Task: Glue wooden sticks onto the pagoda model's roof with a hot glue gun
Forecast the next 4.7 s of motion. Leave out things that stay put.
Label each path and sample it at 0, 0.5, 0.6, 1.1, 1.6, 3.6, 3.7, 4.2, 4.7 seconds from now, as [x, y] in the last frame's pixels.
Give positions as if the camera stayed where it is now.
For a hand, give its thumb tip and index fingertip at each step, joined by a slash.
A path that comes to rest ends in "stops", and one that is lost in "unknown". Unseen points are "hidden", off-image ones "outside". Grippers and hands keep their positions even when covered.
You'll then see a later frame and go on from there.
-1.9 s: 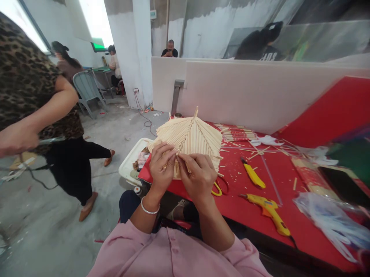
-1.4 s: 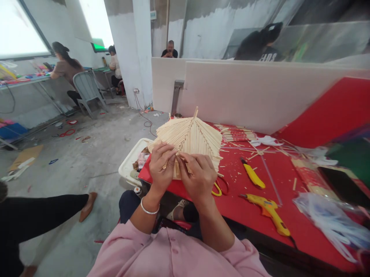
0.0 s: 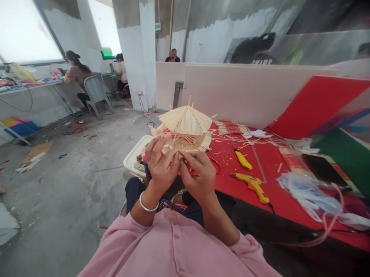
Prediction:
left hand: [176, 152]/[178, 150] [181, 165]/[184, 165] [181, 165]/[184, 165] [177, 168]/[181, 167] [178, 172]/[180, 173] [179, 188]/[183, 189] [184, 189]/[186, 189] [171, 162]/[166, 168] [200, 176]/[193, 180]
right hand: [183, 160]/[178, 151] [188, 164]/[185, 156] [188, 161]/[186, 155] [185, 160]/[183, 159] [184, 162]/[181, 165] unknown

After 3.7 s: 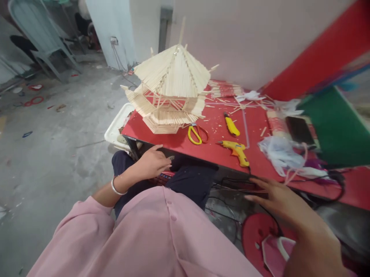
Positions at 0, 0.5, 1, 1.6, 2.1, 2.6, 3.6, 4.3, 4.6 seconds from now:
left hand: [169, 164]/[172, 164] [154, 136]/[149, 143] [187, 151]/[179, 154] [198, 145]/[194, 154] [184, 147]/[176, 156] [184, 144]/[181, 149] [200, 154]/[192, 161] [200, 143]/[198, 146] [202, 141]/[192, 147]

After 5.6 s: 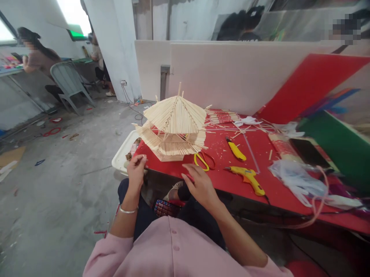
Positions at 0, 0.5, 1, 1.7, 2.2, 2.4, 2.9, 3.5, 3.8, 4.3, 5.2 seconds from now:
wooden stick pagoda model: [173, 128] [174, 128] [175, 129] [177, 137] stops
yellow hot glue gun: [248, 176] [248, 176] [248, 176] [245, 174] [260, 170] [251, 154] [211, 83] [165, 101] [163, 103] stops
short wooden stick: hidden hidden hidden hidden [133, 141] [142, 125] [140, 124] [149, 126] stops
left hand: [148, 155]/[145, 156] [146, 141]/[143, 141] unknown
right hand: [183, 173]/[180, 166] [179, 164]/[179, 155] [181, 163]/[181, 156] [231, 172]/[229, 166] [252, 177]/[258, 181] unknown

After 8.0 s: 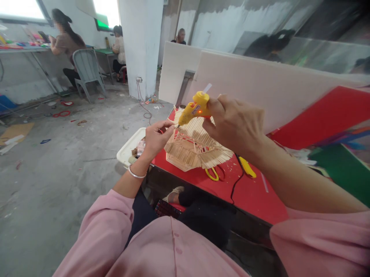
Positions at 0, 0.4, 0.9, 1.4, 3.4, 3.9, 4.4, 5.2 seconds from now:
wooden stick pagoda model: [196, 142] [196, 142] [196, 142] [196, 142] [197, 137] [204, 139] [205, 145] [209, 147]
yellow hot glue gun: [196, 108] [197, 108] [197, 108] [197, 108] [261, 192] stops
short wooden stick: [175, 125] [176, 126] [176, 126] [176, 125] hidden hidden hidden [197, 159]
left hand: [172, 127]/[175, 126] [173, 126]/[175, 126] [174, 126]/[175, 126] [173, 125]/[175, 126] [176, 154]/[170, 153] [181, 163]/[177, 161] [176, 174]/[177, 170] [194, 163]/[197, 158]
right hand: [208, 116]/[205, 101] [208, 116]/[206, 100] [207, 117]/[205, 100] [208, 115]/[207, 101] [259, 192]/[256, 190] [191, 157]/[188, 153] [187, 165]/[183, 159] [190, 171]/[185, 172]

